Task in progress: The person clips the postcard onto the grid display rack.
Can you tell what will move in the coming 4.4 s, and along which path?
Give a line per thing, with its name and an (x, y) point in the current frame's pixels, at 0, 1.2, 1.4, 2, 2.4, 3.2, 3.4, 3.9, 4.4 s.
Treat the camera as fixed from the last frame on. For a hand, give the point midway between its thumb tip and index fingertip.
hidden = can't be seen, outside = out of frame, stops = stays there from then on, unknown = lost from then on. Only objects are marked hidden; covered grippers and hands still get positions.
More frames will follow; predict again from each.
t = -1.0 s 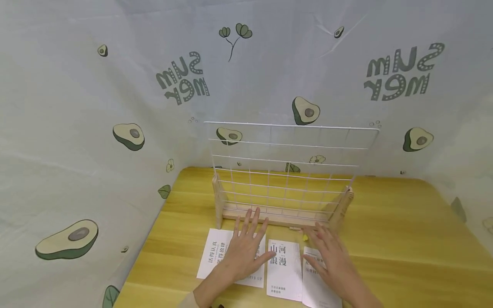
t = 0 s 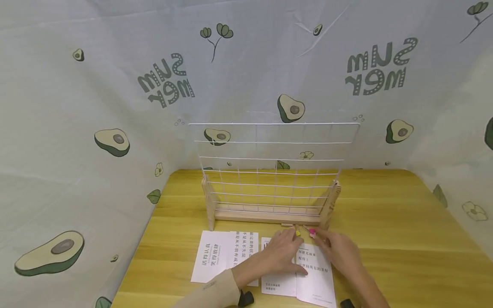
white postcard with three small lines of Chinese text: (315, 275) (308, 277) (303, 277) (259, 239) (233, 203) (215, 168) (211, 160) (211, 154) (214, 152)
wooden clip with light pink heart: hidden hidden hidden (308, 239) (308, 242) (297, 229) (290, 227) (266, 197) (257, 154)
left hand: (315, 261) (306, 254) (302, 250) (256, 216) (226, 186) (209, 149) (207, 141) (209, 133) (212, 131)
right hand: (324, 237) (323, 240) (323, 240) (321, 244) (322, 247) (312, 231) (302, 229) (277, 200) (271, 158)

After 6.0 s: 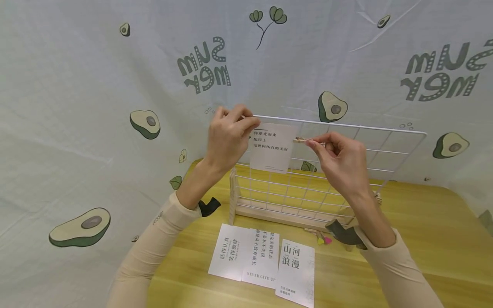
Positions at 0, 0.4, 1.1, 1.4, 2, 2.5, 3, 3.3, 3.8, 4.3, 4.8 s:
white NEVER GIVE UP postcard: (260, 258) (260, 258) (260, 258) (260, 258) (260, 258) (260, 258) (260, 258) (260, 258) (260, 258) (260, 258) (264, 270)
left hand: (268, 120) (269, 119) (272, 120) (274, 119) (267, 121) (265, 165) (280, 211) (288, 230) (298, 249) (297, 254) (297, 254)
right hand: (319, 145) (319, 144) (319, 144) (320, 145) (330, 145) (359, 177) (350, 218) (345, 231) (339, 239) (338, 247) (338, 243)

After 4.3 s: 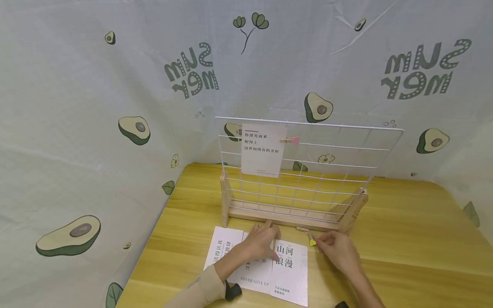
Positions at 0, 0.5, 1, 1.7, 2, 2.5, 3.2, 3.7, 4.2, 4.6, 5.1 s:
white postcard with large characters 山河浪漫: (290, 272) (289, 271) (290, 272) (294, 255) (295, 241) (296, 225) (321, 192) (332, 166) (333, 157) stops
wooden clip with magenta heart: (314, 237) (315, 237) (314, 238) (323, 233) (323, 229) (326, 229) (346, 211) (347, 206) (358, 190) (384, 164) (380, 149)
left hand: (289, 252) (289, 252) (290, 251) (294, 230) (293, 220) (298, 205) (320, 177) (334, 148) (337, 137) (336, 134) (334, 132)
right hand: (329, 244) (329, 240) (328, 241) (333, 238) (334, 236) (339, 235) (357, 216) (361, 213) (374, 198) (400, 169) (400, 160)

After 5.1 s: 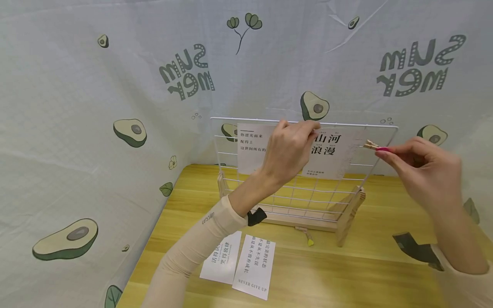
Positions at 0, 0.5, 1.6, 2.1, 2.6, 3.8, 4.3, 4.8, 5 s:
white NEVER GIVE UP postcard: (255, 267) (255, 267) (255, 267) (255, 267) (255, 267) (256, 264) (259, 247) (260, 228) (262, 219)
left hand: (329, 130) (328, 128) (327, 132) (309, 162) (275, 226) (261, 245) (253, 227) (244, 218) (244, 216)
right hand: (396, 157) (388, 155) (385, 151) (385, 161) (344, 210) (320, 241) stops

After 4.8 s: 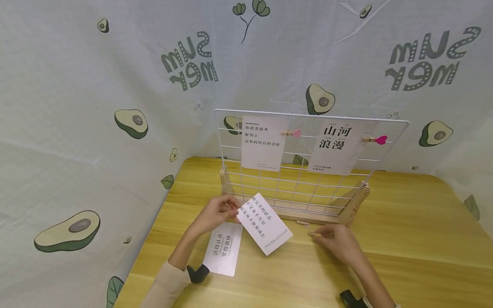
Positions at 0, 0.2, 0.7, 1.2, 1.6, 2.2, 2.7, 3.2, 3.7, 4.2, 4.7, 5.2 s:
white NEVER GIVE UP postcard: (264, 223) (266, 214) (259, 195) (258, 192) (259, 191) (260, 191) (261, 191) (260, 190) stops
wooden clip with yellow heart: (313, 234) (313, 234) (312, 233) (304, 221) (299, 203) (289, 187) (286, 183) (283, 181) stops
left hand: (247, 212) (247, 210) (242, 203) (241, 201) (241, 200) (244, 199) (244, 199) (245, 199) (250, 199) (251, 196) (253, 197) (249, 207)
right hand: (324, 238) (324, 238) (325, 238) (319, 224) (312, 208) (305, 191) (301, 186) (298, 183) (296, 182) (296, 181) (296, 180) (306, 188)

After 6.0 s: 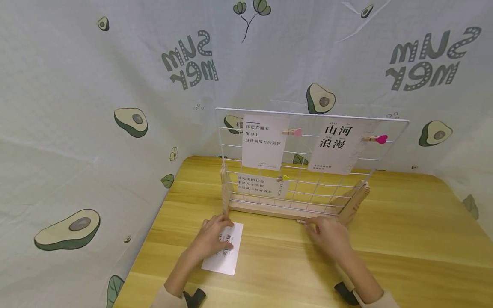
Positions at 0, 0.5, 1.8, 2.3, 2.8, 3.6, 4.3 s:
white postcard reading 活得认真 笑得放肆: (224, 249) (233, 257) (251, 254) (265, 229) (270, 234) (262, 229) (259, 231)
small wooden clip with pink decoration: (303, 222) (301, 231) (301, 233) (303, 233) (309, 224) (306, 227) (304, 228)
left hand: (242, 238) (250, 241) (238, 235) (244, 224) (251, 221) (246, 216) (247, 218)

